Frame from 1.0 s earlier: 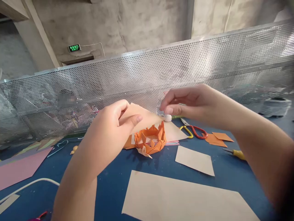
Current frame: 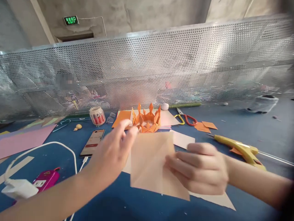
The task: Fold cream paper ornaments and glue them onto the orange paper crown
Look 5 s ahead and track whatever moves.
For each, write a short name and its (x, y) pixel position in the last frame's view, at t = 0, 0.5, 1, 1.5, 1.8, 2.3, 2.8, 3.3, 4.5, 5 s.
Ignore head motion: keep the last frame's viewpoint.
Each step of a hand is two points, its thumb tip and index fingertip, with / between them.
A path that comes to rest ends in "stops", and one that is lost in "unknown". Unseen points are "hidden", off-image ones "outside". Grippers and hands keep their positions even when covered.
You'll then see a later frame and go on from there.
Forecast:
cream paper square for folding: (154, 163) (154, 171) (153, 169) (152, 168) (152, 168) (152, 173) (151, 169) (151, 167) (151, 173) (151, 174)
left hand: (126, 137)/(137, 135) (134, 207)/(141, 180) (139, 212)/(149, 176) (137, 209)/(149, 174) (129, 201)/(147, 189) (129, 202)/(142, 192) (139, 203)/(146, 175) (136, 200)/(148, 177) unknown

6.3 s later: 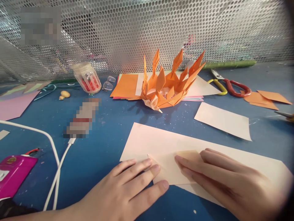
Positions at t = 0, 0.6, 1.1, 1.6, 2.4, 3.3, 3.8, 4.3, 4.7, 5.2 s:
cream paper square for folding: (173, 168) (174, 168) (175, 168) (172, 165) hidden (178, 169) (173, 169) (181, 176) (175, 188) (174, 179)
left hand: (152, 203)/(165, 184) (153, 202)/(165, 183) (156, 213)/(167, 183) outside/(171, 183) (140, 201)/(154, 189) outside/(168, 187) (141, 220)/(147, 195) (135, 215)/(162, 203) (135, 216)/(159, 204) (140, 217)/(175, 214)
right hand: (195, 169)/(175, 161) (199, 185)/(181, 163) (199, 179)/(181, 161) (192, 183)/(167, 177) unknown

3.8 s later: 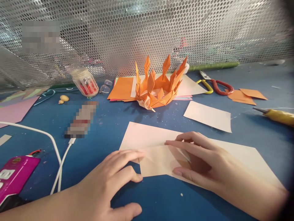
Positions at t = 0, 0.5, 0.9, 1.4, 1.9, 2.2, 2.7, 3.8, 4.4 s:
cream paper square for folding: (163, 160) (169, 164) (164, 175) (163, 168) (162, 161) (160, 160) (160, 158) (162, 159) (168, 161)
left hand: (135, 205)/(140, 184) (130, 200)/(152, 188) (130, 202)/(151, 190) (135, 202)/(163, 195) (137, 204)/(152, 177) (139, 200)/(153, 180) (139, 199)/(155, 180) (134, 193)/(155, 180) (134, 197)/(154, 179)
right hand: (174, 164)/(166, 147) (187, 170)/(183, 178) (187, 181)/(173, 187) (178, 171)/(175, 181) (181, 169)/(168, 171) (180, 167)/(167, 171) (182, 166)/(170, 171) (188, 177)/(165, 176) (209, 193)/(176, 177)

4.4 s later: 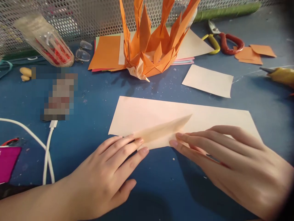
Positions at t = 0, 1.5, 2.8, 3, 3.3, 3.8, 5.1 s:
cream paper square for folding: (162, 134) (153, 131) (161, 157) (161, 157) (162, 161) (156, 154) (161, 143)
left hand: (128, 169)/(147, 151) (132, 175)/(151, 157) (142, 187)/(147, 157) (142, 187)/(149, 158) (141, 189)/(149, 159) (139, 190)/(155, 172) (136, 190)/(154, 168)
right hand: (198, 156)/(169, 148) (185, 143)/(160, 141) (177, 161)/(164, 160) (176, 167)/(164, 162) (176, 169)/(166, 165) (170, 161)/(166, 159) (165, 139)/(178, 135)

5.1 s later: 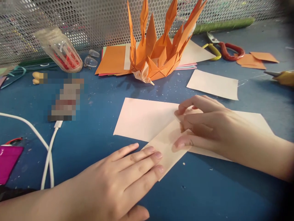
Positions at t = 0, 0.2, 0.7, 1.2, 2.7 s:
cream paper square for folding: (169, 144) (170, 145) (170, 146) (171, 151) (174, 146)
left hand: (143, 197)/(162, 173) (141, 197)/(163, 172) (144, 201)/(162, 176) (150, 204)/(171, 171) (144, 196)/(171, 173)
right hand: (174, 139)/(187, 137) (179, 137)/(186, 137) (181, 131)/(193, 132) (173, 153)/(167, 148) (173, 153)/(164, 136)

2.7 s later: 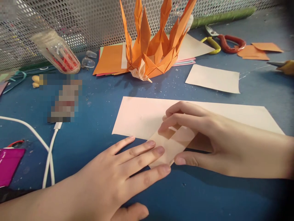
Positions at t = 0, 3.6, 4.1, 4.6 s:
cream paper square for folding: (172, 143) (167, 171) stops
left hand: (143, 195)/(170, 171) (143, 196)/(168, 168) (141, 192)/(166, 170) (145, 200)/(168, 170)

